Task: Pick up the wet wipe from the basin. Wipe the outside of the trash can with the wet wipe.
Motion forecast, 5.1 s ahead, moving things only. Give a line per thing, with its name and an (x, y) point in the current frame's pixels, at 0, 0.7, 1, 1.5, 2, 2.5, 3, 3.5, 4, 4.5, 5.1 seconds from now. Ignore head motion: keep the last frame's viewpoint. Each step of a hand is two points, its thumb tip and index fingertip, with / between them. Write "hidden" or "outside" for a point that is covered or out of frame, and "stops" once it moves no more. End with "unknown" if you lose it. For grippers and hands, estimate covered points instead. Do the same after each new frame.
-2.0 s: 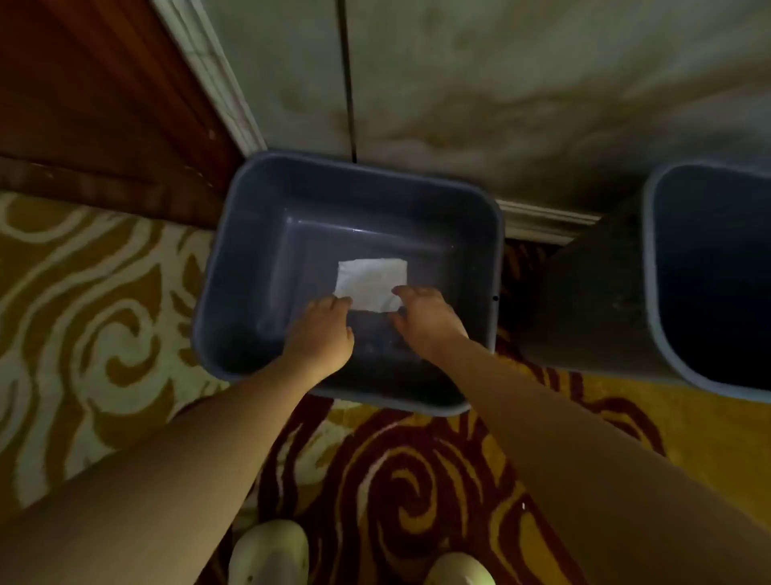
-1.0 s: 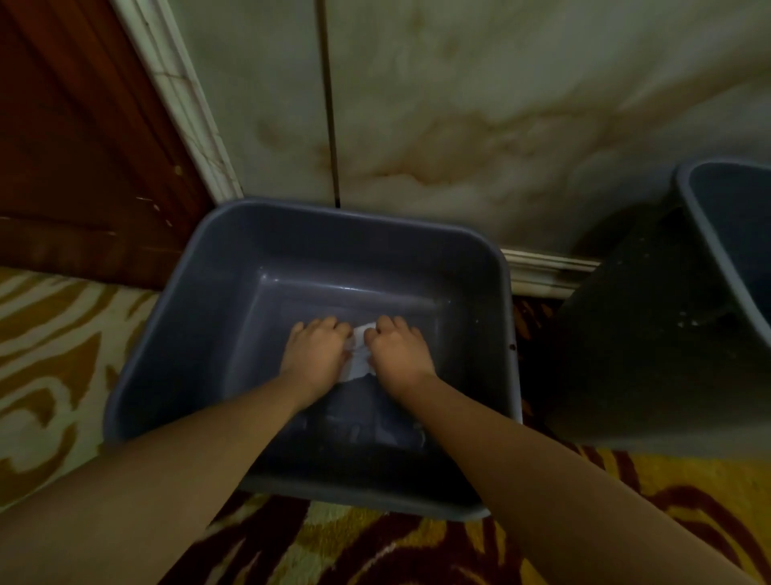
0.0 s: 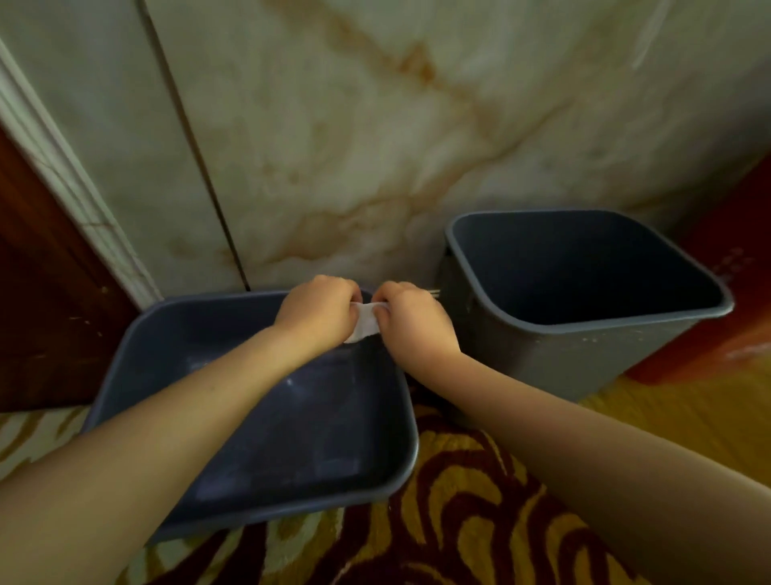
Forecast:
white wet wipe: (365, 321) (594, 435) (629, 422) (712, 359) (646, 271) (652, 282) (587, 271) (693, 388) (637, 251) (685, 361) (574, 294)
gray plastic trash can: (572, 308) (572, 308) (533, 316) (536, 337) (598, 401) (581, 426) (592, 355) (554, 359) (563, 364) (558, 359) (564, 366)
left hand: (356, 304)/(360, 304) (610, 359)/(586, 364) (602, 330)/(576, 326) (600, 262)/(573, 275) (575, 279)/(573, 309) (558, 304)/(567, 332) (560, 267)/(581, 289) (554, 278)/(549, 287) (567, 276)/(562, 281) (567, 278)/(554, 277) (563, 284)/(568, 302)
right hand: (380, 298)/(374, 294) (594, 392)/(584, 396) (639, 393)/(632, 404) (747, 334)/(736, 341) (639, 263)/(622, 273) (665, 281)/(655, 278) (572, 297)/(576, 266) (683, 392)/(681, 373) (637, 256)/(629, 240) (678, 363)/(668, 352) (555, 315)/(553, 293)

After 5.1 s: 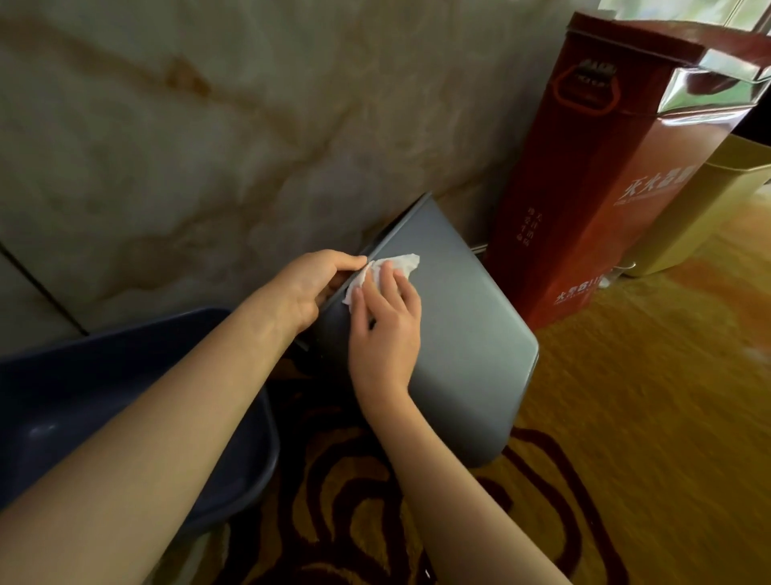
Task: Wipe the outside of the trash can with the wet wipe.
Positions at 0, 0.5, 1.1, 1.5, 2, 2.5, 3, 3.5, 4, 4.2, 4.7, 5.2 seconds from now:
white wet wipe: (379, 271) (446, 368) (417, 276) (519, 381) (524, 395) (536, 379) (546, 307) (367, 268) (538, 332) (470, 308) (402, 298) (485, 310)
gray plastic trash can: (424, 338) (424, 332) (435, 333) (428, 335) (425, 336) (415, 348) (424, 376) (435, 368) (423, 350) (426, 350) (434, 359) (429, 350)
left hand: (369, 264)/(373, 279) (379, 269)/(376, 266) (394, 262)/(390, 258) (385, 263)/(382, 258) (375, 293)/(381, 285) (376, 279)/(394, 292) (361, 252)/(380, 285) (359, 239)/(391, 267) (342, 239)/(354, 262) (346, 238)/(358, 259) (357, 246)/(372, 265) (339, 267)/(359, 283)
right hand: (361, 293)/(360, 274) (429, 391)/(438, 364) (405, 289)/(398, 275) (520, 385)/(517, 374) (529, 395)/(519, 396) (538, 374)/(530, 377) (554, 291)/(534, 309) (363, 274)/(359, 269) (529, 349)/(532, 326) (470, 327)/(462, 312) (392, 316)/(392, 288) (476, 321)/(482, 300)

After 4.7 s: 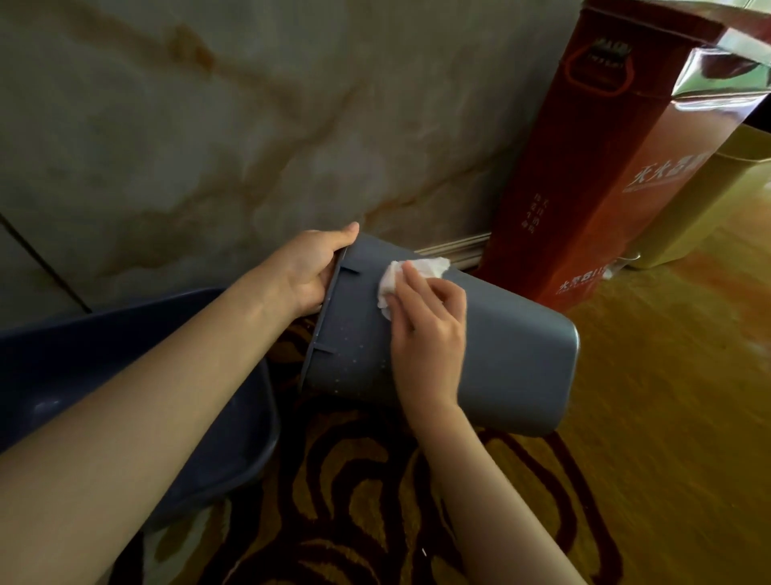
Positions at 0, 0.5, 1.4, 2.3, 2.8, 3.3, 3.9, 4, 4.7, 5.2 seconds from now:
white wet wipe: (406, 279) (489, 293) (404, 318) (485, 324) (417, 293) (535, 300) (435, 266) (386, 268) (423, 298) (493, 294)
gray plastic trash can: (436, 341) (432, 331) (435, 320) (437, 318) (442, 317) (435, 318) (434, 330) (436, 333) (428, 330) (429, 317)
left hand: (362, 226)/(376, 245) (343, 246)/(363, 263) (345, 243)/(357, 250) (349, 239)/(359, 245) (354, 234)/(363, 241) (355, 246)/(366, 269) (376, 260)/(392, 274) (372, 247)/(392, 264) (358, 233)/(377, 244) (384, 248)/(396, 251)
right hand: (396, 297)/(397, 269) (480, 305)/(486, 283) (401, 346)/(396, 322) (481, 345)/(479, 325) (406, 310)/(402, 287) (530, 302)/(526, 292) (441, 272)/(436, 257) (385, 278)/(382, 256) (414, 318)/(417, 294) (479, 308)/(491, 288)

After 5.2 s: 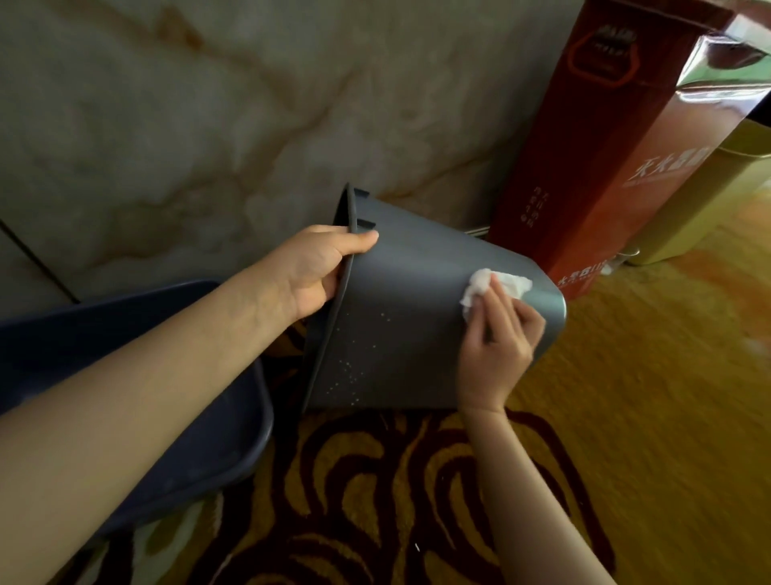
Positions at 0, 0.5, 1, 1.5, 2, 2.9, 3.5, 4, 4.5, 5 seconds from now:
white wet wipe: (490, 288) (391, 267) (390, 322) (358, 305) (387, 280) (485, 284) (364, 317) (474, 356) (360, 370) (351, 369)
gray plastic trash can: (424, 311) (430, 318) (436, 325) (409, 336) (413, 331) (412, 315) stops
left hand: (379, 239)/(391, 243) (383, 215)/(396, 244) (374, 187)/(392, 204) (365, 192)/(371, 214) (358, 257)/(378, 224) (355, 230)/(361, 206) (359, 226)/(368, 207) (356, 220)/(364, 202) (347, 223)/(352, 203) (344, 221)/(350, 206)
right hand: (475, 302)/(487, 281) (370, 294)/(373, 266) (382, 347)/(374, 326) (348, 327)/(343, 298) (382, 299)/(377, 276) (487, 289)/(487, 273) (342, 343)/(342, 322) (475, 362)/(473, 353) (349, 397)/(343, 388) (334, 390)/(333, 378)

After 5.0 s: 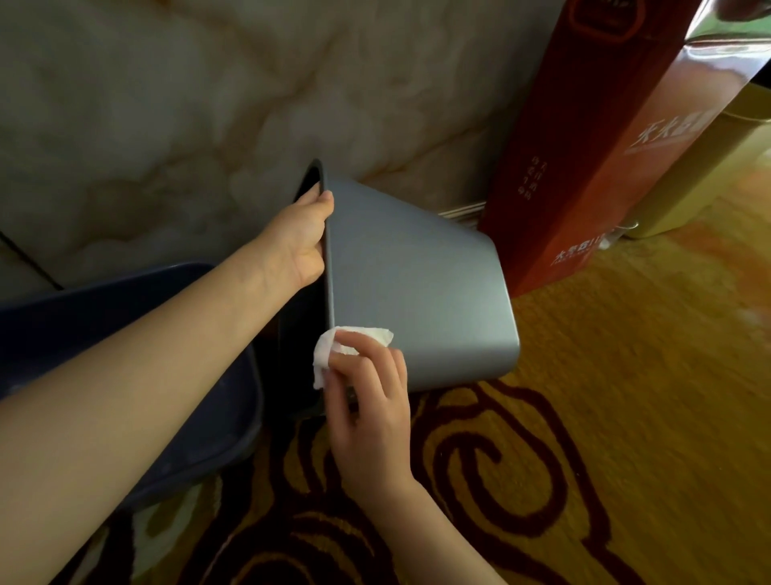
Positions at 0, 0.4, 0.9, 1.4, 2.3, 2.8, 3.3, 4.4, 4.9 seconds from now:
white wet wipe: (343, 347) (503, 352) (435, 314) (418, 316) (357, 266) (354, 263) (360, 280) (467, 245) (521, 276)
gray plastic trash can: (404, 292) (402, 292) (387, 305) (366, 327) (400, 316) (406, 306) (401, 310) stops
left hand: (332, 195)/(339, 179) (333, 192)/(339, 177) (311, 212)/(339, 223) (315, 380)/(328, 371) (309, 231)/(353, 242) (318, 206)/(350, 230) (304, 219)/(332, 232) (296, 201)/(310, 219) (304, 193)/(320, 219)
right hand: (326, 369)/(325, 358) (506, 357)/(500, 354) (439, 317)/(435, 313) (423, 318)/(418, 317) (359, 284)/(353, 262) (349, 284)/(345, 272) (360, 308)/(356, 304) (478, 255)/(472, 248) (533, 280)/(526, 273)

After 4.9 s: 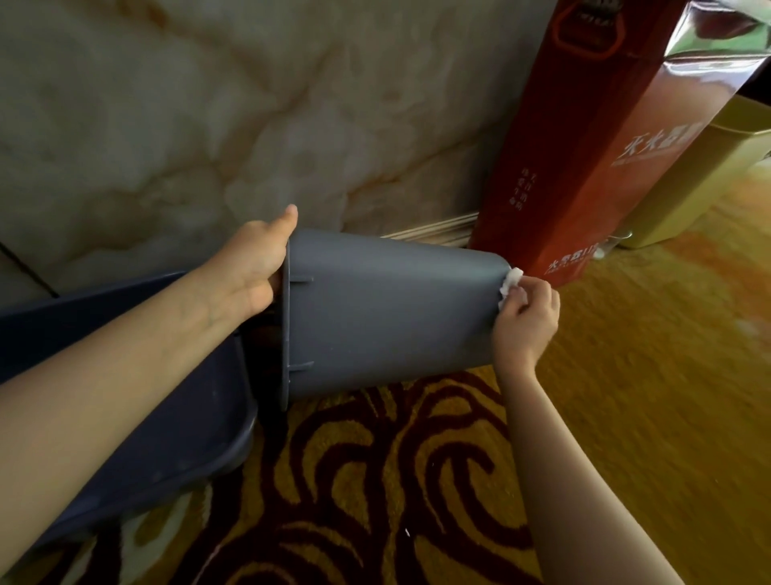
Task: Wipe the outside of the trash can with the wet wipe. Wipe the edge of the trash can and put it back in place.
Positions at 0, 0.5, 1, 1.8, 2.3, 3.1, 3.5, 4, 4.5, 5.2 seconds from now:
white wet wipe: (511, 285) (362, 268) (349, 247) (390, 288) (332, 287) (383, 253) (512, 288) (443, 206) (453, 150) (451, 261)
gray plastic trash can: (388, 314) (394, 312) (396, 306) (391, 302) (389, 301) (388, 299) (385, 293) (373, 280) (394, 268) (333, 270)
left hand: (294, 204)/(310, 229) (297, 190)/(312, 203) (293, 235)/(323, 246) (294, 229)/(319, 236) (290, 213)/(311, 221) (289, 214)/(312, 222) (328, 316)/(333, 285) (333, 282)/(331, 255) (421, 208)/(413, 207) (298, 309)/(295, 319)
right hand: (522, 289)/(516, 283) (368, 271)/(363, 265) (365, 244)/(354, 242) (390, 290)/(392, 289) (328, 304)/(323, 296) (401, 258)/(393, 252) (526, 286)/(522, 280) (452, 195)/(445, 187) (464, 127)/(451, 130) (455, 275)/(427, 268)

